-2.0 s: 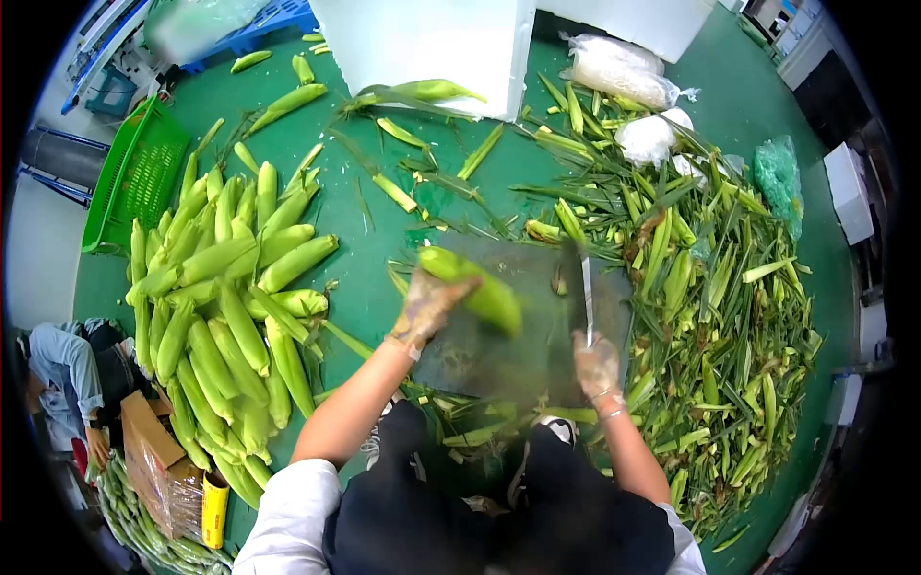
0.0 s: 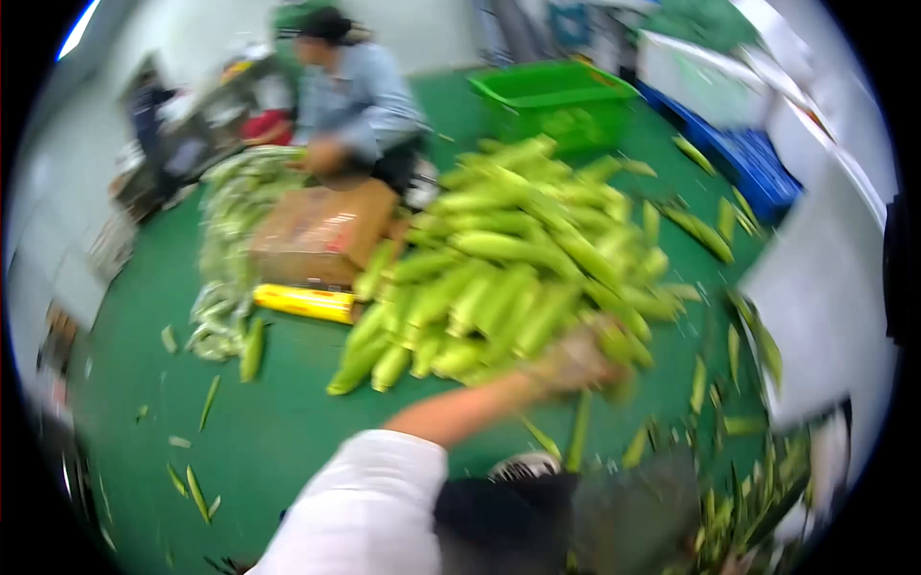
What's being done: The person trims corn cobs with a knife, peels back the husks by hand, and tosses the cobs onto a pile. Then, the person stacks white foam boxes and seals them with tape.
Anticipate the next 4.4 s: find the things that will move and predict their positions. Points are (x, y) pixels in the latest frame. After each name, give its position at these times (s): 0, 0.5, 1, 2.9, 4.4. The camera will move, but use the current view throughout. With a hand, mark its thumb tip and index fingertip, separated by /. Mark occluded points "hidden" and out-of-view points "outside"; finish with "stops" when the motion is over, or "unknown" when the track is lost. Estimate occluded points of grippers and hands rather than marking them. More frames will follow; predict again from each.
steel cleaver: hidden (669, 503) (665, 533) (651, 550) (683, 546)
green corn cob: (616, 352) (545, 284) (541, 159) hidden hidden
green corn cob: (764, 345) (764, 345) (764, 345) (699, 512) (631, 509)
left hand: (624, 377)/(624, 343) (549, 295)/(558, 264) (584, 158)/(584, 145) (702, 489)/(703, 483) (651, 518)/(656, 501)
right hand: (736, 549)/(750, 543) (646, 548)/(651, 552) (640, 563)/(641, 571) (619, 572)/(611, 573) (658, 567)/(651, 574)

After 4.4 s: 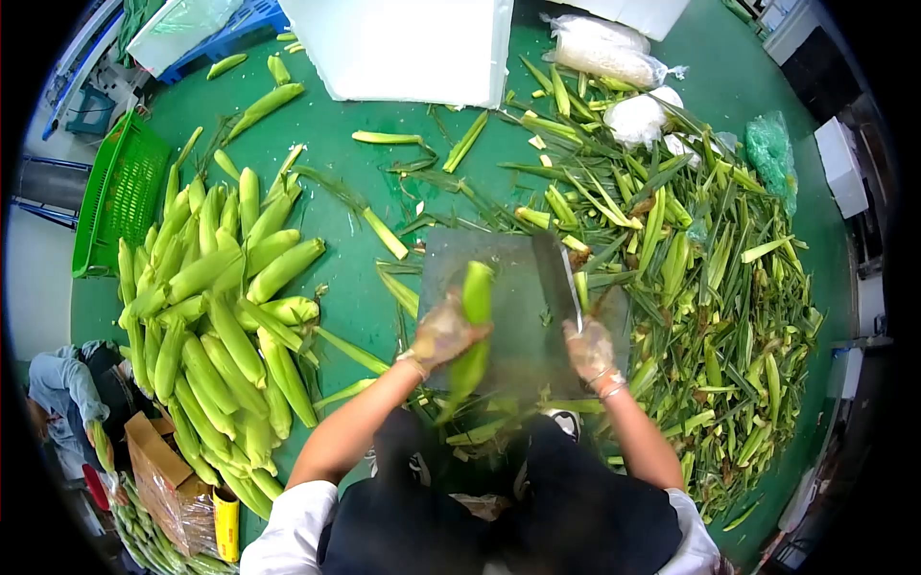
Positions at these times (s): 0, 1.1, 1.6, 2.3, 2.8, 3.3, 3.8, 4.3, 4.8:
steel cleaver: (558, 280) (569, 279) (470, 208) (360, 138) (365, 136) (362, 136) (423, 161) (598, 171) (659, 212)
green corn cob: (472, 325) (408, 306) (122, 317) (145, 305) (145, 305) (145, 305) hidden hidden hidden
green corn cob: (262, 108) (262, 108) (262, 108) (262, 108) (272, 103) (277, 103) (300, 170) (529, 272) (451, 278)
left hand: (481, 323)/(467, 304) (379, 299)/(370, 281) (99, 356)/(108, 344) (253, 149)/(245, 145) (248, 132)/(239, 121) (267, 128)/(258, 131) (270, 201)/(270, 193) (491, 295)/(482, 278) (420, 313)/(427, 326)
right hand: (567, 323)/(575, 327) (590, 330)/(596, 329) (752, 231)/(754, 229) (382, 169)/(391, 157) (383, 162)/(391, 151) (381, 164)/(393, 154) (438, 202)/(457, 199) (617, 237)/(624, 239) (659, 279)/(665, 288)

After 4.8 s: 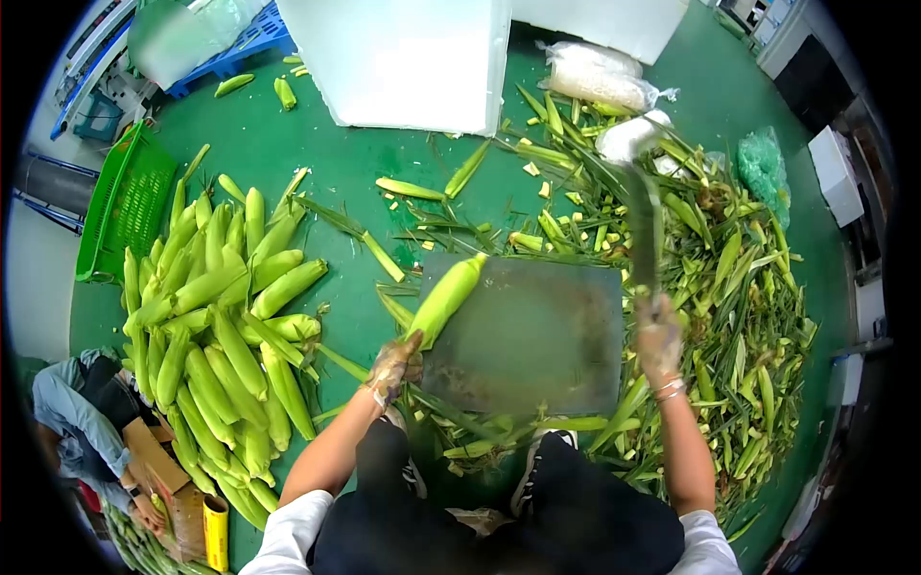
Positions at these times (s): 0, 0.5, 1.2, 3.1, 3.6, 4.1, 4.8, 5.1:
steel cleaver: (643, 233) (530, 287) (616, 254) hidden (543, 305) (537, 309) stops
green corn cob: (448, 299) (473, 318) (454, 329) hidden (117, 440) hidden hidden hidden
left hand: (418, 332)/(424, 345) (449, 353)/(440, 360) (484, 380)/(489, 373) unknown
right hand: (644, 297)/(650, 305) (554, 324)/(567, 328) (617, 295)/(621, 303) unknown

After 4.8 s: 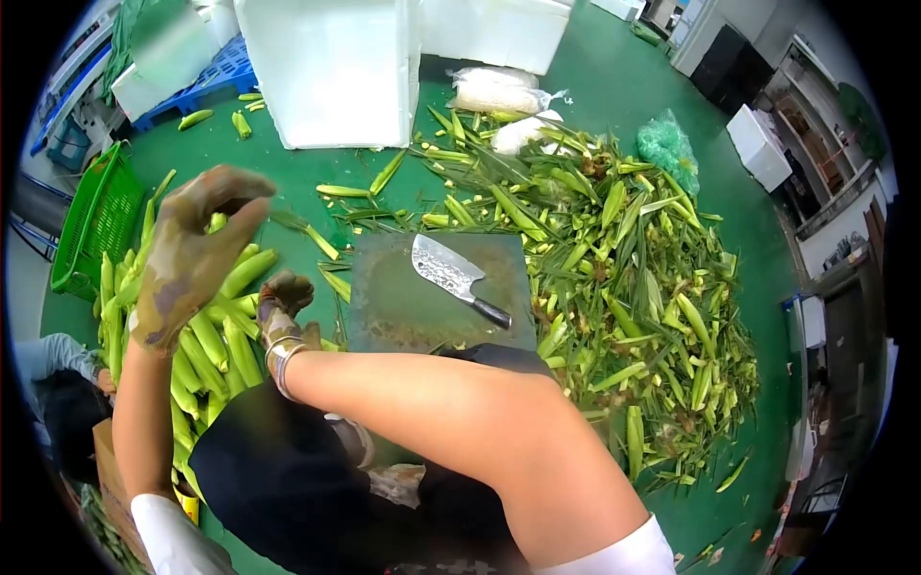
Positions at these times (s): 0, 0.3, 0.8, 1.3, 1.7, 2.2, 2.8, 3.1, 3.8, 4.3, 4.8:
open white foam box: (331, 72) (331, 72) (331, 72) (331, 72) (331, 72) (340, 27) (208, 19) outside outside outside outside
bunch of corn husks: hidden hidden (334, 187) (305, 185) (538, 116) hidden hidden hidden hidden hidden hidden
left hand: (258, 204)/(262, 194) (303, 199)/(302, 187) (302, 339)/(309, 309) (307, 230)/(303, 236) (390, 111)/(396, 118) outside outside unknown
right hand: (310, 323)/(313, 312) (287, 300)/(293, 287) (389, 285)/(385, 262) (316, 242)/(316, 214) (548, 161)/(557, 136) (528, 61)/(532, 62) outside outside outside outside outside

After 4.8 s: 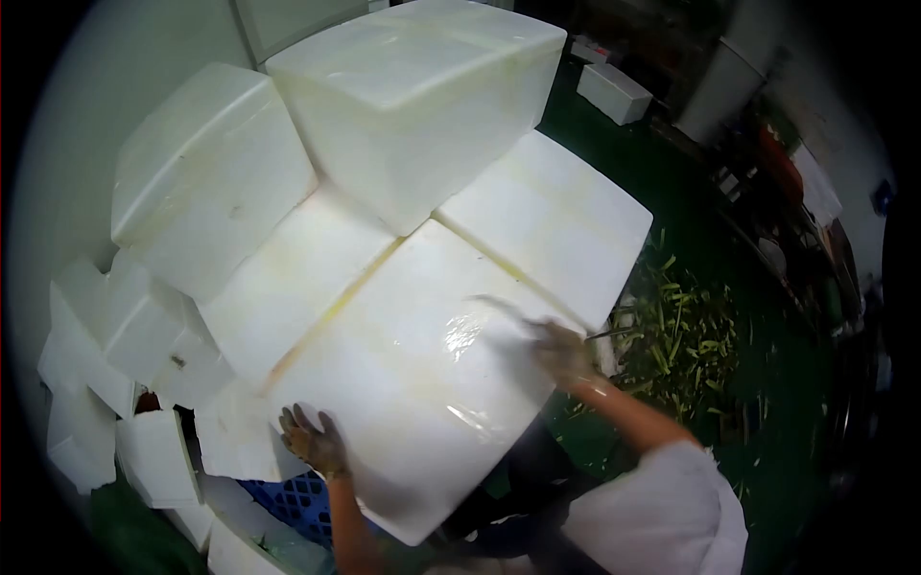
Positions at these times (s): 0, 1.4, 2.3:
small curved knife with wooden handle: (515, 316) hidden (597, 58)
left hand: (319, 415)/(293, 408) (446, 250)/(432, 230) (357, 73)/(337, 77)
right hand: (545, 329)/(540, 333) (666, 387)/(666, 384) (590, 68)/(585, 71)

